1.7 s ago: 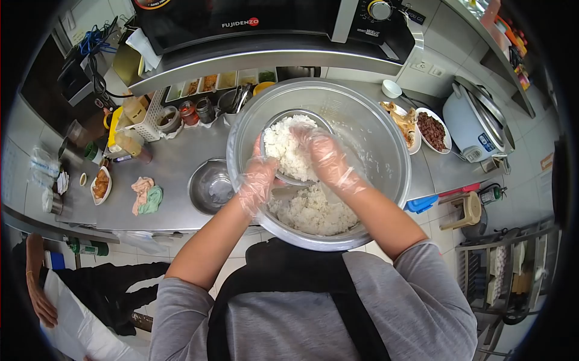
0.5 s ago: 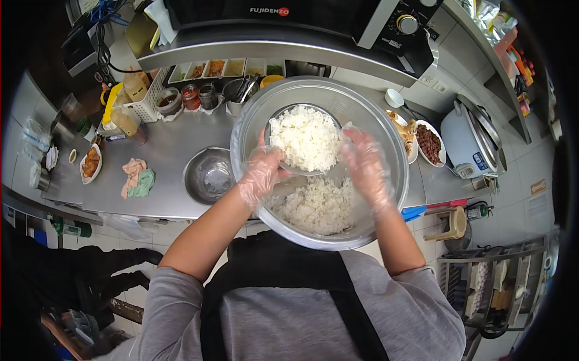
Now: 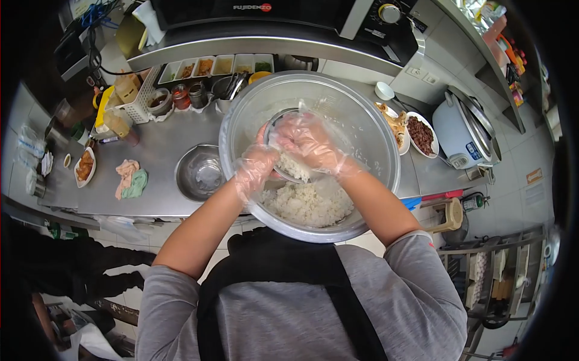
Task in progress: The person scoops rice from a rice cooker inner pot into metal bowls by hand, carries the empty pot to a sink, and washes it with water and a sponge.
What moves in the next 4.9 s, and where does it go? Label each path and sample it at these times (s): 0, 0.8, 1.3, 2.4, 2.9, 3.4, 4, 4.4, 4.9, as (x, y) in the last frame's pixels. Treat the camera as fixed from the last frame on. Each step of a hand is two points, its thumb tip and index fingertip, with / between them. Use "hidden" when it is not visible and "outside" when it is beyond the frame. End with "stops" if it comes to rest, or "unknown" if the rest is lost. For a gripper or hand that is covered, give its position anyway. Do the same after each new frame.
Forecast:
metal bowl: (299, 144) (148, 189) (147, 178) stops
metal bowl: (202, 172) (202, 172) (200, 173) (195, 153) (189, 154) (170, 145) (282, 161) (300, 178) (300, 163)
white rice paddle: hidden (305, 121) hidden (319, 134) stops
clear plastic bag: hidden (271, 127) (261, 132) (267, 171) (341, 126) stops
left hand: (279, 154)/(266, 124) (148, 211)/(133, 204) (183, 186)/(180, 183) (177, 160)/(167, 148) (167, 158)/(162, 151) (145, 177)/(141, 170) (263, 152)/(262, 142) (281, 170)/(286, 151) (276, 158)/(279, 135)
right hand: (284, 147)/(276, 127) (298, 131)/(302, 129) (277, 142)/(275, 136) (274, 183)/(268, 178) (287, 117)/(292, 117) (263, 152)/(263, 152) (309, 230)/(306, 213) (322, 177)/(308, 168) (327, 159)/(327, 161)

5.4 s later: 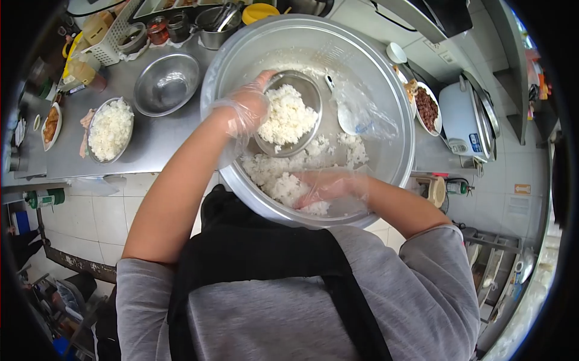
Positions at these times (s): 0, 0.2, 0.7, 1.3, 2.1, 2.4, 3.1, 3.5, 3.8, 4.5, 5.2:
metal bowl: (285, 114) (288, 115) (294, 110) (292, 102) (281, 83) (266, 69) (284, 92) (285, 91) (273, 72) (287, 85) (277, 60)
left hand: (258, 110)/(270, 75) (261, 112)/(270, 77) (266, 112)/(260, 79) (257, 108)/(260, 71) (254, 95)/(242, 59) (244, 85)/(222, 51) (270, 97)/(258, 61) (267, 103)/(259, 64) (249, 86)/(231, 53) (262, 93)/(246, 59) (244, 86)/(224, 41)
right hand: (299, 208)/(291, 180) (317, 188)/(302, 155) (285, 115)/(286, 104) (274, 91)/(276, 79) (293, 64)/(296, 42) (294, 124)/(295, 114) (298, 81)/(305, 56) (303, 79)/(302, 70) (328, 126)/(338, 132) (303, 72)/(299, 56) (317, 18)/(305, 3)

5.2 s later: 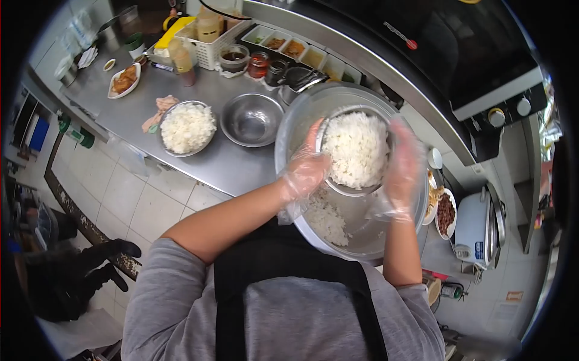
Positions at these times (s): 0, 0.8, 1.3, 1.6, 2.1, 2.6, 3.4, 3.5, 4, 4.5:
metal bowl: (355, 150) (205, 188) (220, 148) (226, 144) (240, 136) stops
metal bowl: (252, 119) (252, 119) (224, 88) (227, 137) (345, 125) (332, 122) (336, 113) (334, 110) (333, 106) (334, 111)
clear plastic bag: (393, 176) (393, 176) (393, 176) (393, 176) (393, 176) (393, 176) (393, 176) (380, 180) (378, 162) (378, 162)
left hand: (329, 161)/(327, 120) (178, 197)/(177, 173) (195, 159)/(193, 145) (182, 148)/(197, 135) (317, 144)/(320, 135) (309, 133)/(308, 130) (316, 128)/(319, 129) (313, 126)/(316, 126) (314, 125)/(314, 132) (314, 134)/(309, 132)
right hand: (398, 138)/(394, 122) (242, 148)/(247, 140) (227, 107)/(232, 103) (250, 189)/(239, 170) (349, 176)/(350, 176) (350, 201)/(351, 199) (329, 200)/(331, 195) (350, 197)/(352, 191) (336, 198)/(332, 197) (284, 188)/(291, 191)

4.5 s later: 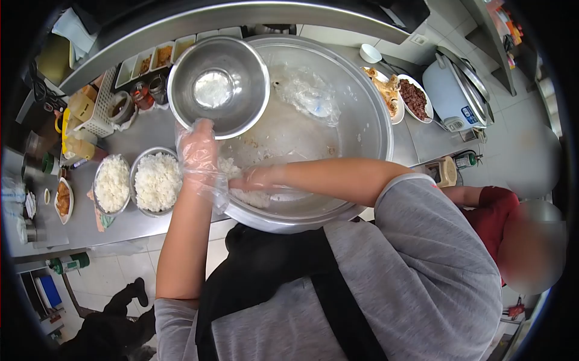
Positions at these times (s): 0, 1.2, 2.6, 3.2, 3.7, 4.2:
metal bowl: (218, 88) (265, 122) (243, 102) (234, 93) (220, 91) (218, 86)
left hand: (211, 125)/(209, 126) (240, 142)/(242, 139) (226, 126)/(229, 123) (219, 120)/(224, 120) (214, 119)/(216, 119) (208, 120)/(210, 118)
right hand: (228, 191)/(242, 184) (262, 158)/(263, 149) (316, 207)/(321, 207) (300, 78)/(297, 65) (287, 88)/(283, 83) (297, 214)/(299, 209)

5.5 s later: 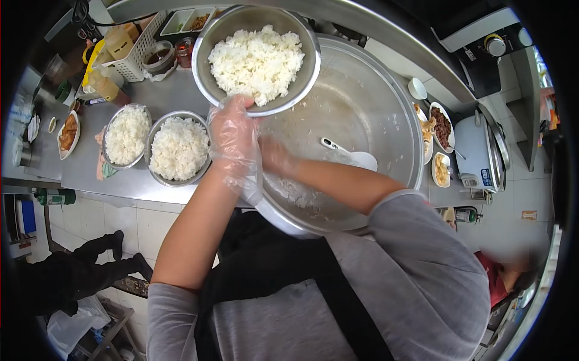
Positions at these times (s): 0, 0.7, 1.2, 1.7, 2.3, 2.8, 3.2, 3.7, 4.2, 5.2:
metal bowl: (256, 60) (262, 72) (298, 93) (316, 113) (322, 112) (342, 134) (321, 165) (113, 228) (102, 181) (94, 200)
clear plastic bag: (280, 144) (338, 189) stops
left hand: (240, 94)/(245, 98) (248, 99)/(250, 95) (277, 109)/(269, 99) (293, 124)/(293, 129) (292, 126)/(294, 128) (317, 150)/(324, 145) (288, 194)/(295, 183) (115, 253)/(118, 244) (102, 204)/(104, 199) (96, 226)/(100, 220)
right hand: (254, 159)/(258, 154) (328, 186)/(338, 189) (300, 170)/(298, 187) (306, 121)/(302, 107) (328, 126)/(328, 101) (411, 157)/(412, 144) (357, 190)/(358, 175) (319, 256)/(325, 243) (188, 172)/(192, 170) (202, 177)/(201, 169)

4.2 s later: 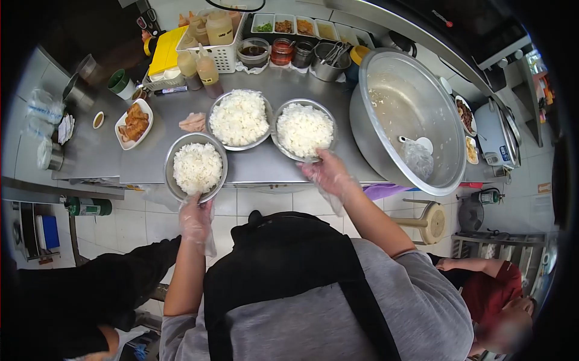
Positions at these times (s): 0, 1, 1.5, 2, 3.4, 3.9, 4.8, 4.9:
metal bowl: (240, 119) (240, 119) (240, 119) (243, 126) (389, 288) (434, 246) (477, 242) (480, 253)
metal bowl: (304, 130) (314, 129) (288, 118) (259, 123) (399, 303) (444, 256) (482, 251) (484, 260)
metal bowl: (195, 168) (190, 188) (191, 111) (206, 92) (400, 250) (439, 210) (488, 219) (493, 232)
left hand: (198, 192)/(195, 188) (194, 216)/(197, 210) (190, 136)/(192, 125) (198, 114)/(206, 110) (384, 261)/(388, 259) (431, 216)/(430, 219) (484, 219)/(482, 223) (489, 232)/(486, 236)
right hand: (317, 150)/(311, 151) (326, 156)/(319, 151) (310, 137)/(302, 136) (282, 135)/(277, 134) (399, 313)/(389, 312) (436, 275)/(439, 269) (478, 259)/(474, 259) (479, 269)/(475, 268)

